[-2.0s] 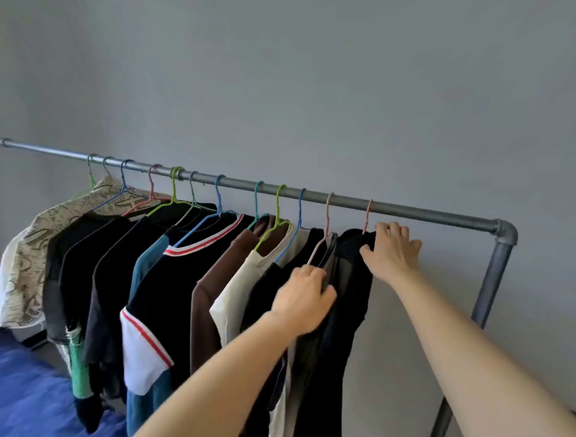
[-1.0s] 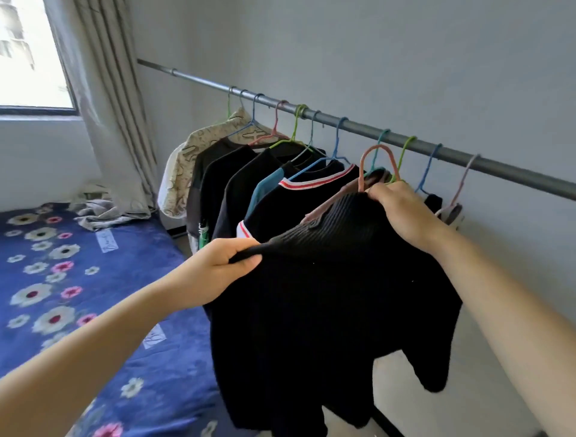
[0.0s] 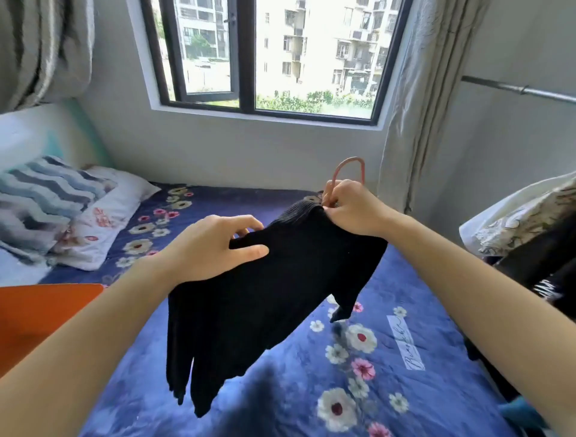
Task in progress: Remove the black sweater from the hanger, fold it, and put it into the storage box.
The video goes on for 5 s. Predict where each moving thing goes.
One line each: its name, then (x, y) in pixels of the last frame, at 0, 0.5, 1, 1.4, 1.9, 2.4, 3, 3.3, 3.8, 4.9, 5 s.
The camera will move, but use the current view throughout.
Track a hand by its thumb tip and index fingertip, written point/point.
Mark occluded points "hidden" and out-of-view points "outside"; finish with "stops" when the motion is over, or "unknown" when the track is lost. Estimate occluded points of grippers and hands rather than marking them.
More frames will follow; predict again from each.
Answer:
black turtleneck sweater: (265, 288) (259, 272) (292, 252) (285, 290) (291, 293) (298, 276) (275, 267) (253, 249) (247, 239) (251, 311) (249, 314)
coral red wire hanger: (331, 194) (293, 210) (320, 209) (340, 183) (372, 306) (373, 336) (373, 325) stops
left hand: (267, 246)/(264, 237) (242, 213)/(234, 225) (245, 228)/(239, 241) (260, 248)/(260, 256) (272, 251)/(270, 261) (280, 242)/(277, 254) (263, 217)/(249, 234) (187, 240)/(189, 233) (178, 187)/(187, 184) (164, 421)/(181, 392) (173, 410)/(183, 389)
right hand: (323, 207)/(328, 222) (289, 186)/(300, 205) (344, 191)/(347, 197) (357, 173)/(356, 177) (375, 272)/(372, 272) (375, 292)/(386, 290) (312, 253)/(321, 250) (312, 240)/(320, 232) (314, 200)/(322, 207) (319, 397)/(307, 385) (305, 379)/(300, 377)

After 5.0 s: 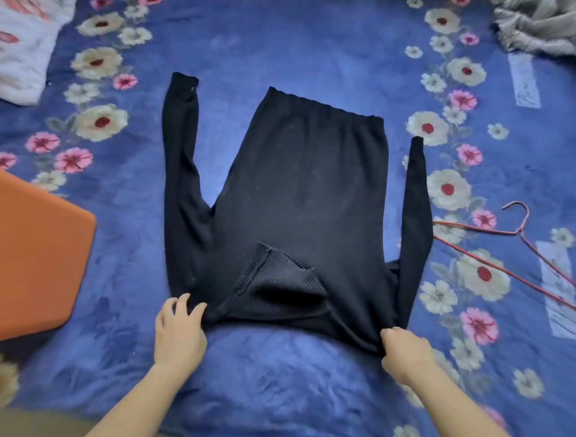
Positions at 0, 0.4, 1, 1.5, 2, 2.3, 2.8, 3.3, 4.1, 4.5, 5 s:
black turtleneck sweater: (301, 221) (303, 213) (305, 189) (303, 191) (305, 195) (301, 200) (298, 227) (294, 244) (326, 237) (303, 246) (298, 247)
left hand: (187, 349)/(199, 319) (265, 255)/(262, 258) (255, 219)/(255, 219) (325, 237)/(322, 233) (287, 209)/(277, 192) (230, 267)/(193, 260) (203, 306)/(168, 304) (319, 303)/(316, 284) (422, 193)/(429, 197) (288, 198)/(295, 209) (285, 210)/(277, 204)
right hand: (393, 348)/(386, 346) (312, 291)/(318, 288) (333, 238)/(342, 220) (322, 254)/(323, 238) (332, 269)/(338, 275) (374, 282)/(412, 278) (379, 339)/(396, 317) (389, 285)/(423, 272) (390, 313)/(409, 296) (353, 322)/(357, 314) (334, 344)/(326, 325)

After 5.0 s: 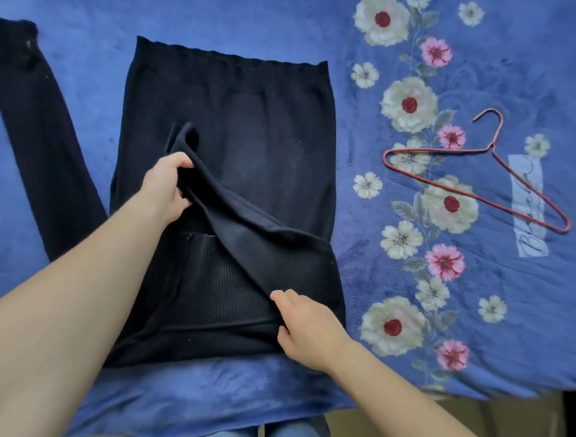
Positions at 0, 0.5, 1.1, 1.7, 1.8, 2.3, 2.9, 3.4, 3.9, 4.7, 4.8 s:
black turtleneck sweater: (225, 212) (224, 207) (225, 218) (208, 210) (216, 207) (195, 212) (233, 215) (223, 212) (230, 210) (219, 211) (222, 218)
left hand: (197, 165)/(192, 157) (174, 112)/(174, 101) (64, 191)/(26, 185) (191, 210)/(192, 159) (197, 247)/(206, 204) (156, 286)/(175, 239) (172, 257)/(160, 262) (128, 278)/(120, 283) (163, 323)/(122, 271) (134, 324)/(124, 329) (140, 319)/(137, 329)
right hand: (285, 318)/(275, 298) (265, 242)/(264, 204) (195, 191)/(197, 163) (221, 120)/(210, 141) (213, 129)/(223, 145) (159, 133)/(167, 118) (278, 139)/(279, 134) (252, 138)/(265, 144) (284, 136)/(298, 130) (320, 266)/(343, 270) (311, 298)/(327, 320)

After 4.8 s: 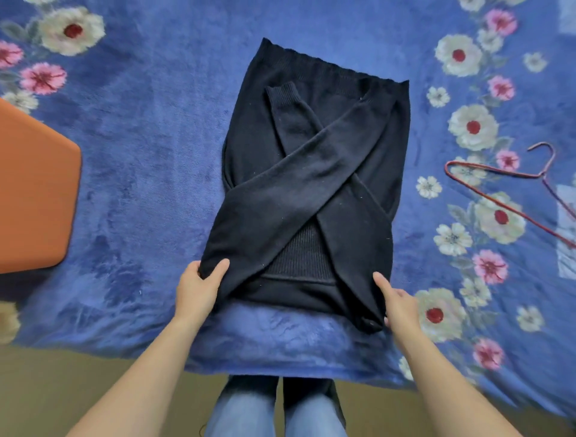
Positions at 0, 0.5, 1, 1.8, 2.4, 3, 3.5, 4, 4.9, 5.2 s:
black turtleneck sweater: (308, 189) (303, 254) (317, 207) (320, 178) (315, 177) (318, 180) (320, 205) (315, 203) (255, 188) (257, 191)
left hand: (227, 259)/(218, 269) (229, 354)/(226, 350) (217, 165)/(223, 183) (246, 107)/(251, 128) (253, 101)/(247, 105) (231, 173)/(226, 195) (237, 197)/(220, 185) (319, 213)/(318, 192) (232, 205)/(227, 186) (223, 205)/(206, 195)
right hand: (371, 273)/(381, 297) (369, 384)/(372, 377) (422, 220)/(403, 227) (415, 147)/(415, 173) (403, 134)/(406, 151) (381, 191)/(379, 197) (384, 215)/(384, 221) (387, 204)/(383, 203) (261, 211)/(283, 170) (255, 216)/(267, 180)

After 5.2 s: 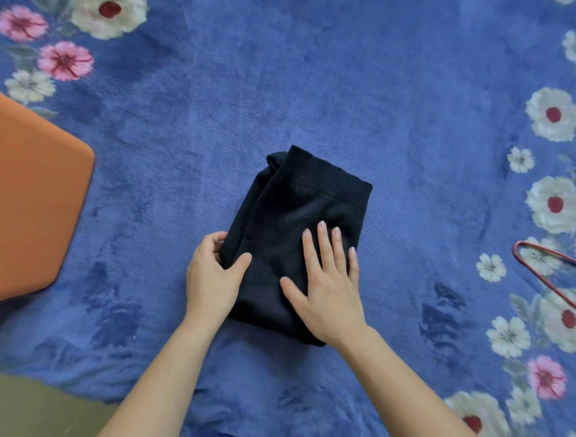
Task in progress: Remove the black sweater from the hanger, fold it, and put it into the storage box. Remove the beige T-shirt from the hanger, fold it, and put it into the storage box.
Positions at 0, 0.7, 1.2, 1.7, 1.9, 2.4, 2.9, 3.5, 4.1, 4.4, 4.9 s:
black turtleneck sweater: (292, 243) (283, 313) hidden outside outside outside outside outside stops
left hand: (250, 252)/(231, 235) (245, 323)/(258, 318) unknown
right hand: (285, 275)/(305, 230) (318, 292)/(308, 287) unknown

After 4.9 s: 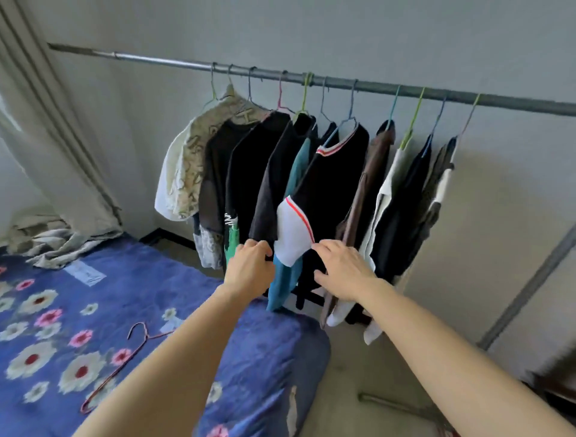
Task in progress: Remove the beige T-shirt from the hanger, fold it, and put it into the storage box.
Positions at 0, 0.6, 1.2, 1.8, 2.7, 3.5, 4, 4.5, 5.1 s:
beige printed T-shirt: (423, 234) (423, 234) (429, 213) (381, 255) outside outside outside outside outside
pale pink wire hanger: (457, 144) (470, 135) (488, 121) (438, 147) outside outside (111, 353) (128, 333) (128, 333)
left hand: (264, 260)/(268, 249) (426, 156)/(435, 154) (452, 153)/(454, 157) (398, 186)/(399, 188) unknown
right hand: (314, 267)/(312, 241) (462, 129)/(464, 113) (471, 124)/(494, 96) (405, 154)/(406, 153) outside/(28, 226) outside (112, 329)/(110, 337) (65, 419)/(67, 400) outside

